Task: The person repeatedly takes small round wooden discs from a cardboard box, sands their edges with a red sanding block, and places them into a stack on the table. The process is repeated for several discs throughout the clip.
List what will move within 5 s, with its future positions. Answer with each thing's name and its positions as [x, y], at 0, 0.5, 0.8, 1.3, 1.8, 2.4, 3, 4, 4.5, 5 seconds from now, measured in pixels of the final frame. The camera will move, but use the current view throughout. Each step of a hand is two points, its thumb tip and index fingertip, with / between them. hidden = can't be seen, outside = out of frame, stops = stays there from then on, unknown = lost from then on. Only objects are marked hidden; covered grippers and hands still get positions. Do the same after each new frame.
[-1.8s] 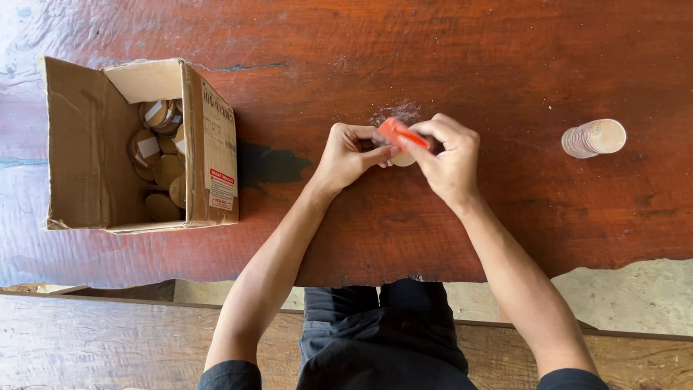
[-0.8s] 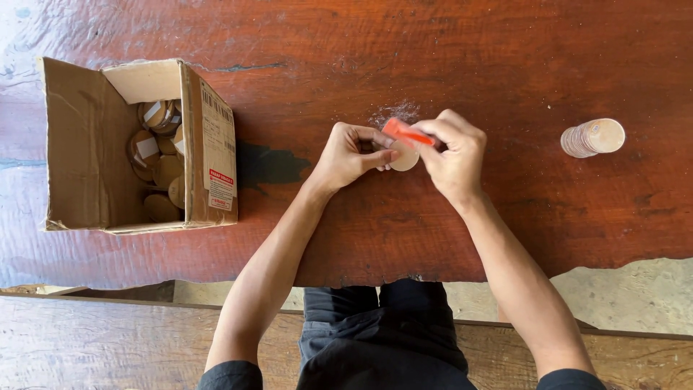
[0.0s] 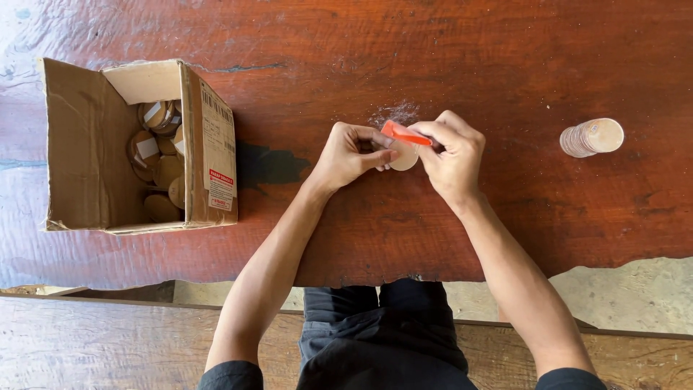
folded red sandpaper: [403, 133] [396, 146] [403, 134] [447, 107] [437, 111] [433, 115] [435, 116] [427, 117] [432, 115] [442, 117]
round wooden disc: [402, 156] [400, 159] [402, 152] [407, 120] [606, 142] stops
round wooden disc: hidden hidden hidden hidden hidden hidden hidden hidden [319, 155] [398, 126]
left hand: [397, 157]/[396, 150] [398, 157]/[396, 150] [397, 151]/[396, 146] [402, 126]/[400, 120] [585, 139]/[596, 136] [580, 127]/[582, 132] [523, 156]/[520, 157] [163, 192]/[176, 182] [306, 155]/[305, 145] [393, 129]/[389, 126]
right hand: [402, 130]/[402, 130] [397, 137]/[399, 139] [403, 133]/[406, 131] [445, 110]/[453, 110] [435, 117]/[456, 94] [431, 121]/[447, 100] [431, 123]/[450, 101] [427, 124]/[440, 108] [429, 120]/[436, 114] [438, 120]/[443, 113]

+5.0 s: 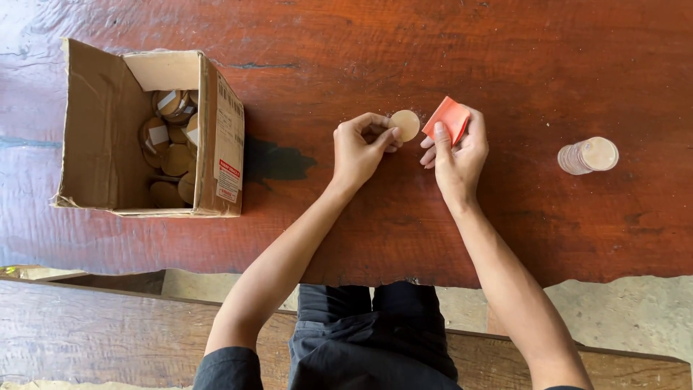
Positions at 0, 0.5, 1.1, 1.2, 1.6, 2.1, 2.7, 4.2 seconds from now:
folded red sandpaper: [447, 119] [426, 131] [433, 128] [429, 129] [433, 127] [429, 128] [423, 131] [432, 127]
right hand: [443, 122]/[449, 116] [420, 135]/[423, 134] [429, 129]/[430, 136] [425, 130]/[428, 133] [426, 130]/[429, 138] [427, 131]/[431, 139] [418, 134]/[423, 144] [424, 131]/[428, 141]

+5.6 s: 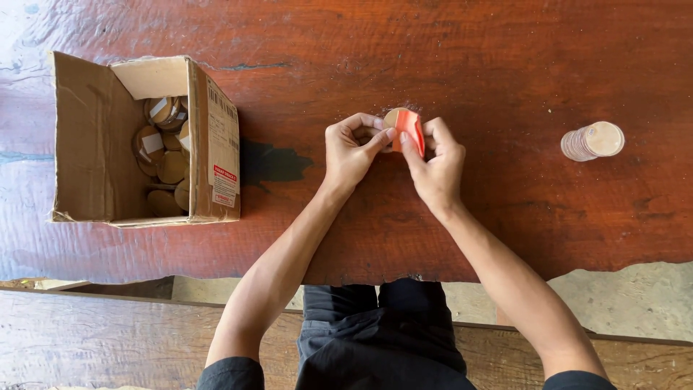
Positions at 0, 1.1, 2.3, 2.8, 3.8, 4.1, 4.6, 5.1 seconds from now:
folded red sandpaper: [409, 129] [430, 117] [425, 119] [431, 117] [412, 126] [431, 117] [421, 119] [409, 126]
round wooden disc: [393, 120] [401, 125] [400, 128] [402, 129] [393, 128] [403, 132] [400, 131] [394, 131]
right hand: [412, 131]/[420, 137] [425, 121]/[435, 129] [417, 123]/[429, 132] [429, 119]/[438, 127] [412, 125]/[424, 134] [427, 117]/[437, 129] [415, 123]/[427, 133] [406, 127]/[418, 136]

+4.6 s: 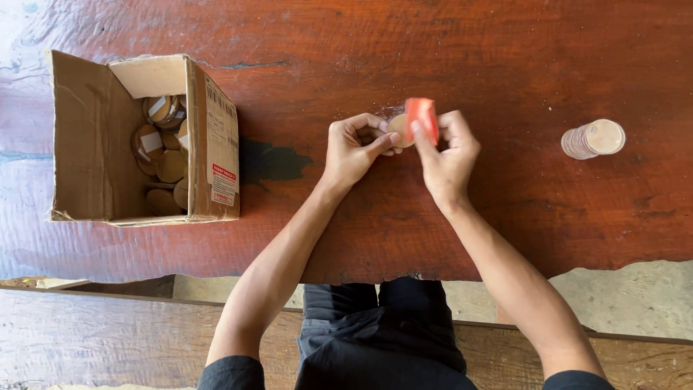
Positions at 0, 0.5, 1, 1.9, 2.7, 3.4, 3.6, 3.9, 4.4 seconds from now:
folded red sandpaper: [421, 118] [410, 125] [412, 123] [424, 118] [420, 119] [410, 125] [428, 116] [409, 125] [414, 121]

